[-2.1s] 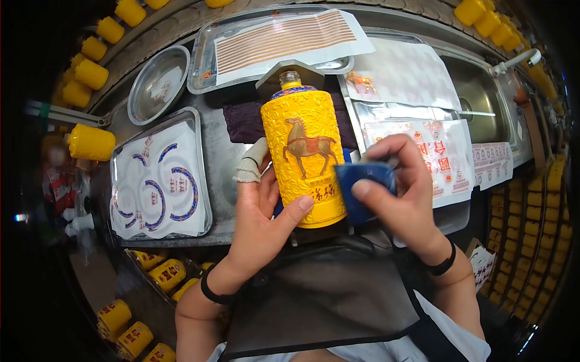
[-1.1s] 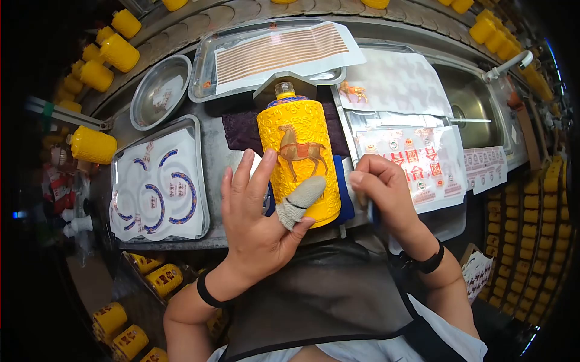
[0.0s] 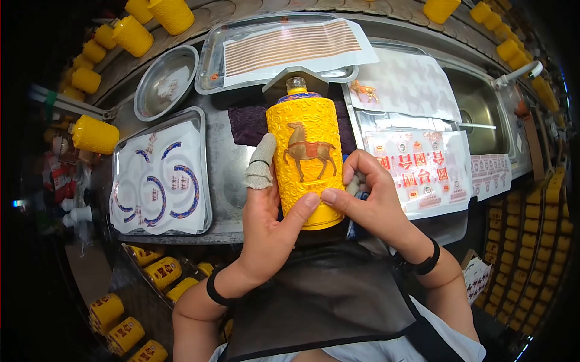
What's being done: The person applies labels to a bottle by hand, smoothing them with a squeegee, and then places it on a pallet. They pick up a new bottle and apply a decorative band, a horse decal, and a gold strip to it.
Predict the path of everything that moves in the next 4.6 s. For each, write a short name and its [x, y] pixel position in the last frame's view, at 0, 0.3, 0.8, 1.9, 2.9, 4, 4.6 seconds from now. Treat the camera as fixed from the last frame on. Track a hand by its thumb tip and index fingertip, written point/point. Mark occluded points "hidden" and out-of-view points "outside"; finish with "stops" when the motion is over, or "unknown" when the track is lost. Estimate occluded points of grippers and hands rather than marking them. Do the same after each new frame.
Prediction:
blue squeegee: [361, 196] [363, 192] hidden hidden [375, 184] [354, 201] [419, 109]
left hand: [313, 195]/[275, 139] [313, 187]/[274, 132] [312, 186]/[274, 131] [309, 207]/[283, 156] [313, 221]/[316, 187] [330, 233]/[289, 156] [239, 138]/[225, 102]
right hand: [324, 196]/[350, 183] [326, 191]/[351, 182] [328, 187]/[352, 180] [329, 190]/[350, 180] [377, 162]/[373, 153] [349, 210]/[353, 192] [398, 66]/[396, 72]

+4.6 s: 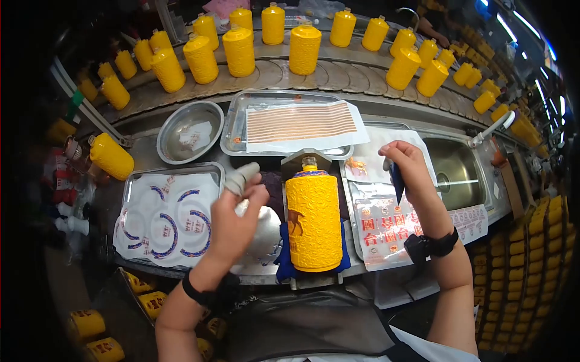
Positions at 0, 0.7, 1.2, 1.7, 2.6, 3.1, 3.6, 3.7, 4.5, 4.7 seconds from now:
blue squeegee: [397, 181] [371, 154] [377, 159] [410, 226] [388, 289] [394, 289] [391, 284] [391, 283] [386, 276] [385, 277]
thin gold strip: hidden [304, 135] [318, 136] [355, 180] [331, 269] [331, 272] [330, 262] stops
left hand: [267, 198]/[257, 169] [254, 171]/[246, 145] [259, 164]/[259, 140] [343, 188]/[348, 159] [355, 271]/[366, 241] [317, 281]/[318, 250] [303, 271]/[294, 242] [296, 269]/[287, 240] [294, 270]/[275, 235] [305, 282]/[304, 267]
right hand: [384, 149]/[382, 153] [359, 134]/[363, 138] [370, 128]/[372, 129] [399, 182]/[393, 186] [359, 276]/[353, 268] [368, 272]/[368, 271] [367, 259]/[367, 259] [367, 258]/[367, 257] stops

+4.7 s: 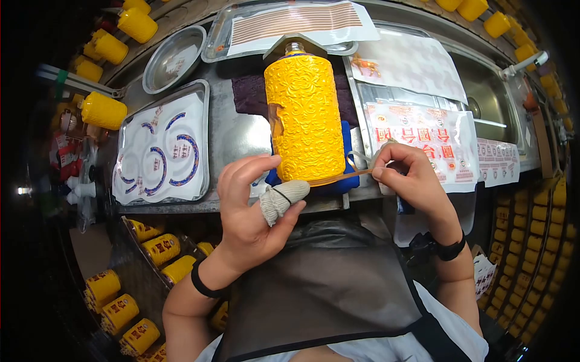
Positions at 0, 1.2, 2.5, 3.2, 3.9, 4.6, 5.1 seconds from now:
blue squeegee: [404, 205] [400, 213] [394, 208] [386, 210] [382, 209] stops
left hand: [290, 203]/[287, 182] [298, 188]/[287, 169] [309, 186]/[316, 180] [298, 188]/[285, 169] [306, 187]/[314, 179] [306, 187]/[315, 181] [319, 181]/[320, 170]
right hand: [376, 173]/[377, 173] [370, 181]/[375, 179] [365, 176]/[370, 176] [357, 177]/[361, 176] [355, 173]/[360, 174] [349, 173]/[350, 176] [356, 174]/[357, 168]

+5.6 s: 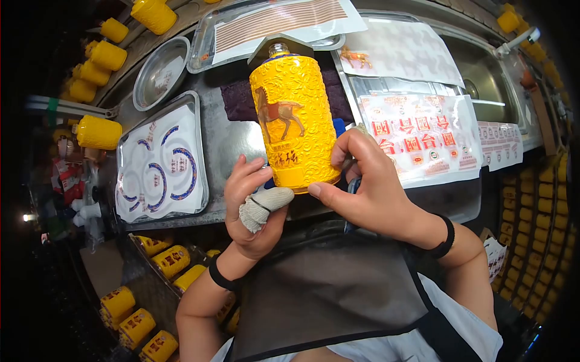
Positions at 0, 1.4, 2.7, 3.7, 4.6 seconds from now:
blue squeegee: [352, 204] [364, 201] hidden hidden [474, 141]
thin gold strip: [302, 191] [314, 188] [319, 189] hidden hidden
red Chinese character decal: hidden hidden hidden [473, 138] [463, 124]
left hand: [289, 194]/[272, 175] [285, 195]/[293, 187] [315, 180]/[310, 143] [313, 184]/[297, 133] [312, 183]/[289, 133]
right hand: [320, 188]/[340, 161] [326, 187]/[339, 160] [364, 186]/[349, 181] [329, 221]/[316, 213] [465, 118]/[479, 111]

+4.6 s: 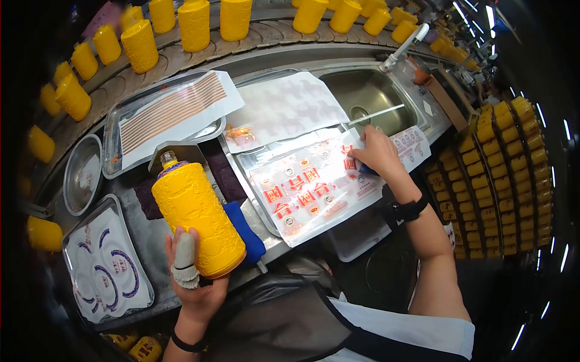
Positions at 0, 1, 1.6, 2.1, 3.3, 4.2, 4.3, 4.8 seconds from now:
yellow embossed bottle with horse decal: [198, 217] [198, 218] [198, 218] [198, 217] [198, 219] [188, 225] stops
blue squeegee: [367, 168] [385, 172] [391, 151] [381, 139] [386, 137] [312, 221] [265, 244] hidden
red Chinese character decal: [349, 160] [359, 146] [363, 135] [357, 138] [362, 128] [207, 225] [161, 278] [154, 232]
left hand: [226, 264]/[192, 235] [224, 263]/[192, 236] [226, 263]/[192, 236] [224, 263]/[191, 234] [224, 264]/[191, 236] [226, 265]/[154, 222] [217, 269]/[152, 221] [193, 231]/[154, 201]
right hand: [352, 152]/[365, 140] [371, 147]/[371, 149] [378, 126]/[378, 127] [366, 133]/[358, 131] [366, 127]/[366, 125] [258, 197]/[259, 187] [213, 220]/[210, 208] [170, 184]/[168, 172]

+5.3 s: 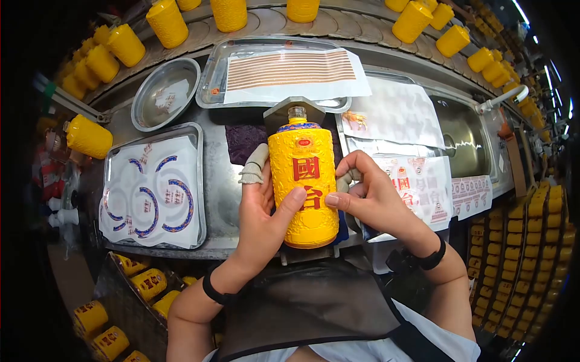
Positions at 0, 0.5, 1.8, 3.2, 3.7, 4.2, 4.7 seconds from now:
right hand: [328, 198]/[340, 178] [324, 199]/[316, 147] [319, 197]/[308, 142] [313, 153]/[325, 131] [313, 148]/[326, 131] stops

